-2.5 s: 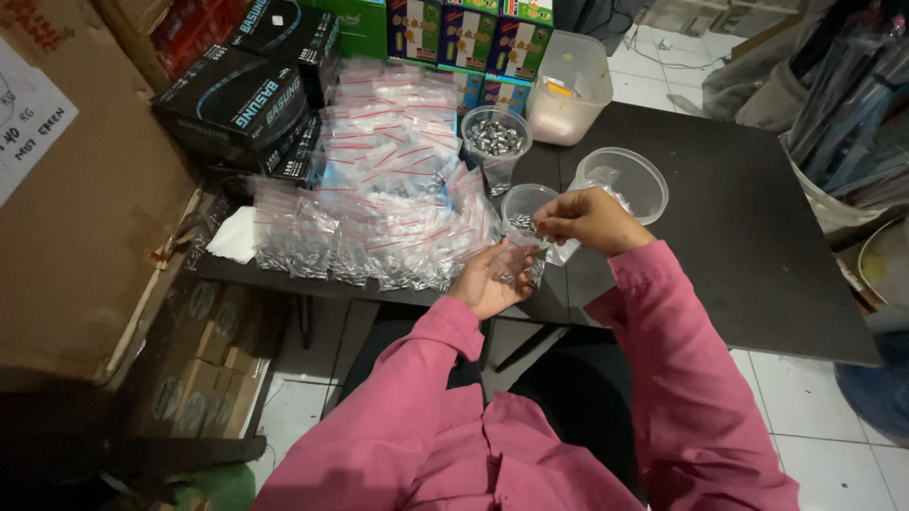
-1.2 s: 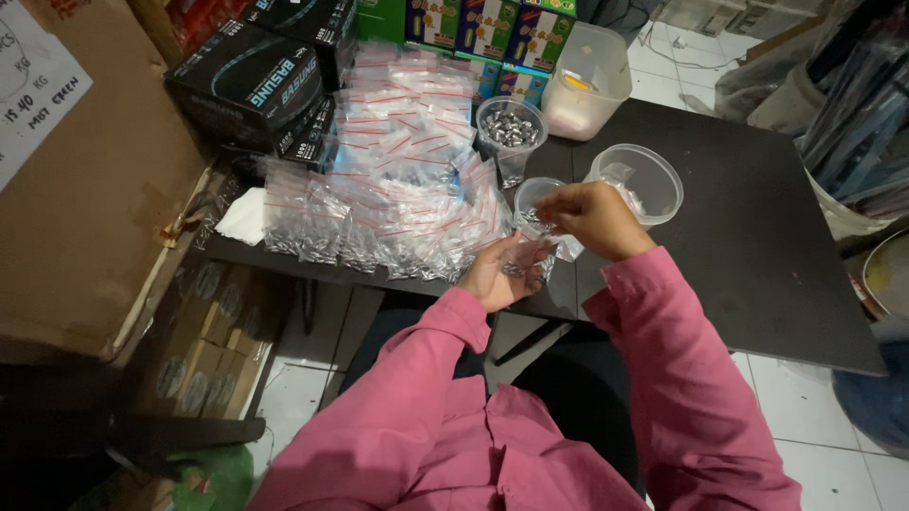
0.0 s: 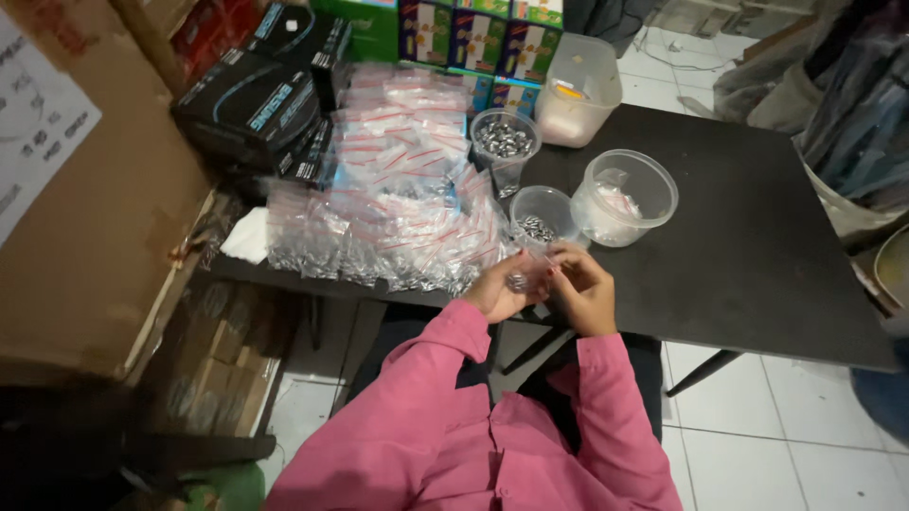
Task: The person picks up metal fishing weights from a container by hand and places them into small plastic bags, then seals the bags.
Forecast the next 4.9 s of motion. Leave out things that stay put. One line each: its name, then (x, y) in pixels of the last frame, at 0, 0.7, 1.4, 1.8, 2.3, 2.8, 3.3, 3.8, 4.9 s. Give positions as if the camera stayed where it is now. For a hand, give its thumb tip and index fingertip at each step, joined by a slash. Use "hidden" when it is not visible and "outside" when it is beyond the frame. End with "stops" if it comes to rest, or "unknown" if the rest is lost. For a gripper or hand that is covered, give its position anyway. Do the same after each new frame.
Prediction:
small clear zip bag: (527, 274) (591, 285) (596, 288) (597, 288) (618, 284) (627, 279) stops
small clear zip bag: (575, 253) (575, 253) (575, 253) (575, 253) (575, 253) (581, 272) (585, 264) (563, 280) (551, 282)
left hand: (525, 250)/(551, 264) (558, 275)/(558, 275) (552, 271)/(551, 268) (553, 272)/(550, 269) (533, 272)/(554, 271) (566, 296)/(572, 281) (558, 289)/(560, 259) (557, 278)/(559, 270) (557, 279)/(556, 278)
right hand: (547, 269)/(549, 260) (564, 276)/(563, 274) (556, 277)/(560, 275) (565, 277)/(568, 282) (570, 277)/(576, 261) (601, 277)/(612, 266) (575, 284)/(581, 271) (577, 278)/(573, 270) (563, 284)/(567, 277)

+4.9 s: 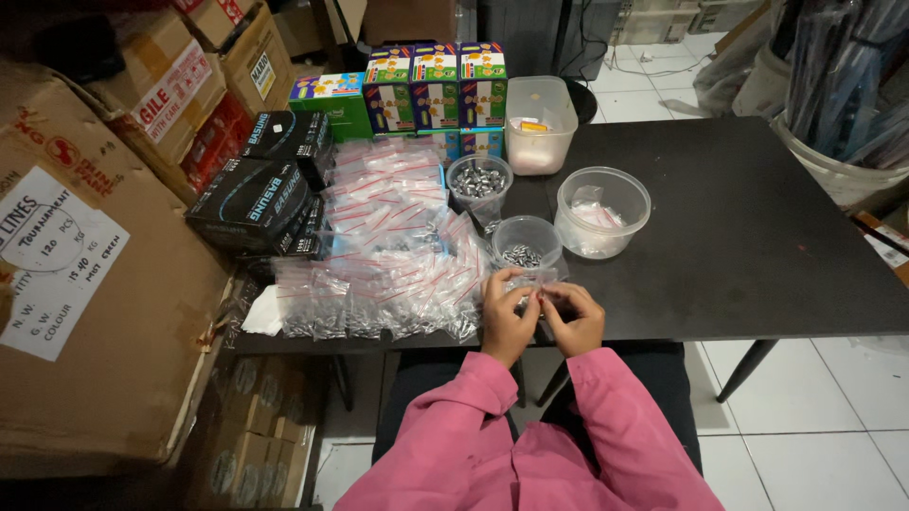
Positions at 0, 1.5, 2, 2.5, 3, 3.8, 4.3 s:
small clear zip bag: (538, 299) (555, 310) (559, 312) (556, 305) (554, 312) (524, 289) (497, 291)
left hand: (534, 296)/(533, 295) (554, 334)/(561, 289) (559, 325)/(563, 298) (551, 312)/(560, 285) (559, 321)/(557, 283) (528, 301)/(517, 275) (476, 274)/(517, 266)
right hand: (543, 300)/(544, 292) (567, 313)/(571, 289) (564, 320)/(558, 309) (563, 313)/(562, 304) (559, 318)/(559, 313) (545, 258)/(546, 260) (523, 255)/(526, 251)

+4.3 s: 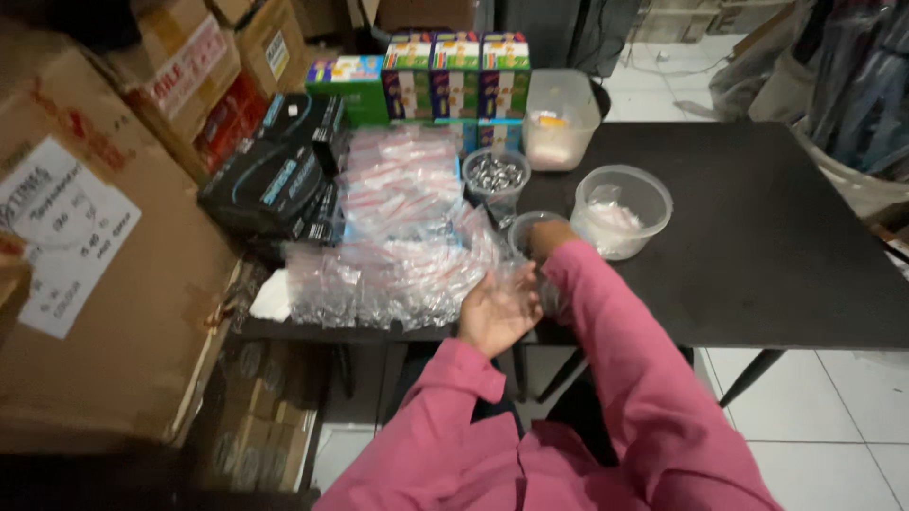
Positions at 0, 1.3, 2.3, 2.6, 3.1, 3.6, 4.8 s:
pinch of metal fishing weights: hidden (528, 258) (544, 235) (541, 243) (530, 249) (529, 250) (521, 254)
left hand: (488, 271)/(531, 265) (514, 271)/(534, 271) (498, 267)/(534, 264) (508, 266)/(537, 270) stops
right hand: (533, 253)/(537, 249) (538, 262)/(528, 257) (547, 242)/(542, 237) (545, 247)/(539, 236) (530, 255)/(526, 245) (531, 256)/(526, 248) (524, 260)/(516, 250)

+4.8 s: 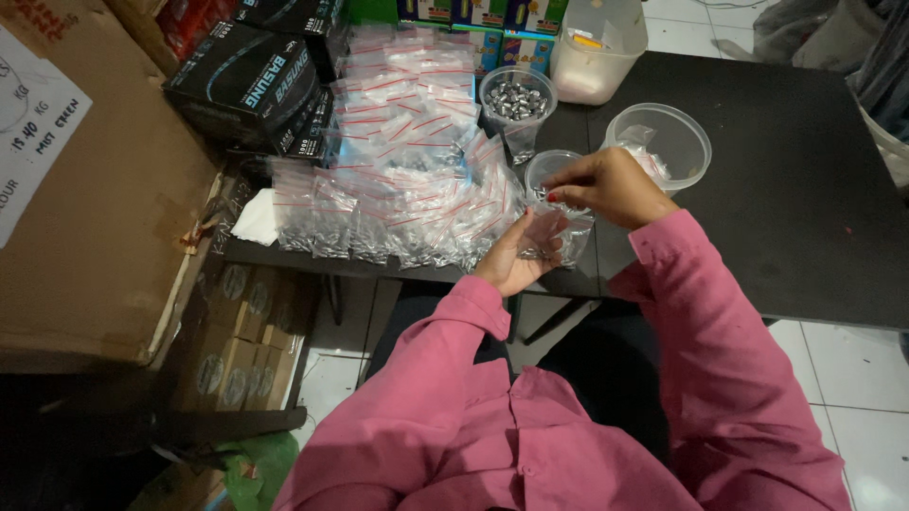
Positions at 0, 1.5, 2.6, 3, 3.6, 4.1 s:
small clear zip bag: (540, 236) (539, 236) (572, 257) (568, 252) (570, 256) (564, 249)
pinch of metal fishing weights: (548, 192) (531, 253) hidden hidden hidden hidden
left hand: (528, 208)/(558, 212) (524, 205)/(554, 211) (575, 253)/(572, 245) (562, 244)/(563, 242) (568, 251)/(567, 248) (556, 240)/(557, 240)
right hand: (551, 198)/(543, 186) (557, 200)/(543, 165) (575, 253)/(575, 254) stops

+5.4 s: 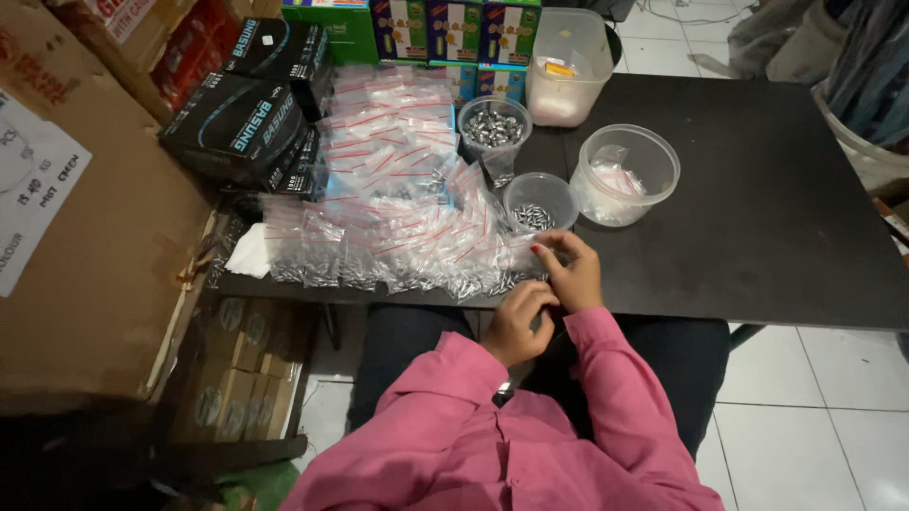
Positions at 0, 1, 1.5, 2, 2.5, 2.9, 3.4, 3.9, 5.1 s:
small clear zip bag: (523, 257) (551, 173) stops
small clear zip bag: hidden hidden (657, 142) (653, 149) (665, 132) (607, 171) (553, 167) (555, 155) (565, 179)
small clear zip bag: hidden hidden hidden hidden hidden (628, 158) (628, 145) (608, 169) (626, 163)
left hand: (545, 308)/(558, 302) (576, 227)/(568, 189) (583, 229)/(588, 205) (582, 210)/(595, 206) (584, 225)/(596, 223) (601, 174)/(596, 169) (547, 174)/(542, 173) (548, 164)/(541, 164) (579, 169)/(580, 152)
right hand: (532, 247)/(537, 237) (614, 142)/(620, 106) (653, 135)/(650, 130) (651, 143)/(653, 144) (662, 121)/(663, 130) (614, 154)/(624, 147) (625, 143)/(660, 103) (623, 154)/(643, 130) (577, 175)/(580, 170)

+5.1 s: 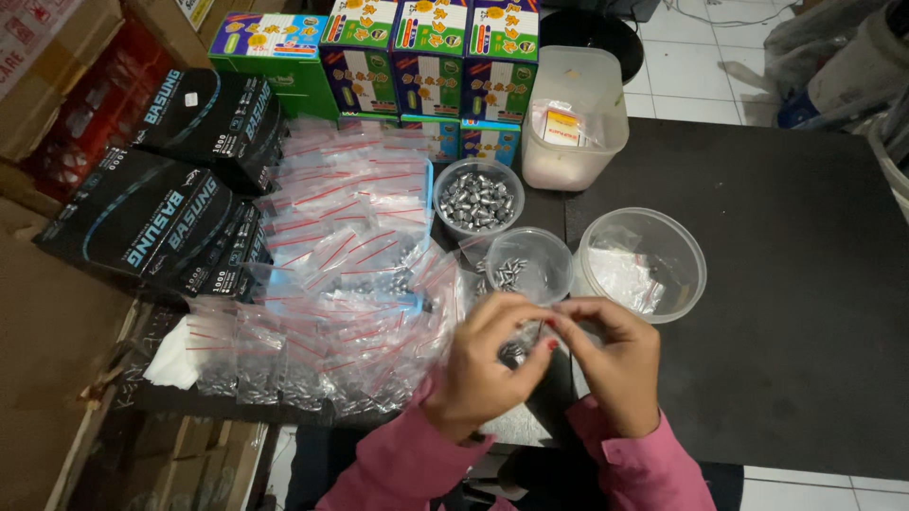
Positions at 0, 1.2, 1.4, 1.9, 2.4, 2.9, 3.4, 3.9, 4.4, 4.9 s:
small clear zip bag: (533, 335) (538, 356) (530, 346) (435, 320) (462, 312) (487, 298) (509, 294) (510, 296) (530, 311) (556, 317)
pinch of metal fishing weights: hidden hidden hidden hidden hidden (516, 245) (524, 240) (516, 246) (564, 258) (564, 274)
left hand: (548, 337)/(551, 315) (555, 393)/(550, 325) (547, 378)/(543, 314) (444, 329)/(451, 257) (460, 273)/(508, 268) (468, 261)/(517, 267) (489, 274)/(523, 262) (487, 277)/(524, 266) (517, 286)/(546, 281) (536, 293)/(573, 292)
right hand: (552, 319)/(557, 312) (541, 350)/(583, 342) (540, 347)/(571, 334) (532, 270)/(528, 257) (507, 282)/(508, 276) (512, 254)/(507, 247) (528, 243)/(522, 235) (523, 252)/(517, 243) (573, 266)/(558, 255) (576, 286)/(550, 270)

